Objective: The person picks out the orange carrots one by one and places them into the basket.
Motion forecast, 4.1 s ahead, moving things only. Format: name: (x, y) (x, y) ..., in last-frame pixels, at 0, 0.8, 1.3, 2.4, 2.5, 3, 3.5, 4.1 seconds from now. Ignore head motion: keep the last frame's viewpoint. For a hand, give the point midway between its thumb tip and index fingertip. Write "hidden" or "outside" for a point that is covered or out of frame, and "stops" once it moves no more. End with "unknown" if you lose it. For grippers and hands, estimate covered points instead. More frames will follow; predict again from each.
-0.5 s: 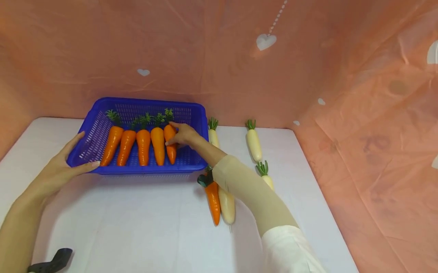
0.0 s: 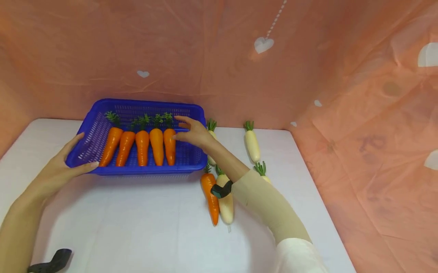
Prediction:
large orange carrot with green leaves: (211, 197) (211, 197) (211, 197) (216, 197) (220, 193) (216, 159) (198, 138) (179, 134)
right hand: (171, 127) (205, 155) (203, 178) (205, 182) (209, 178) (207, 144) (188, 125) (171, 122)

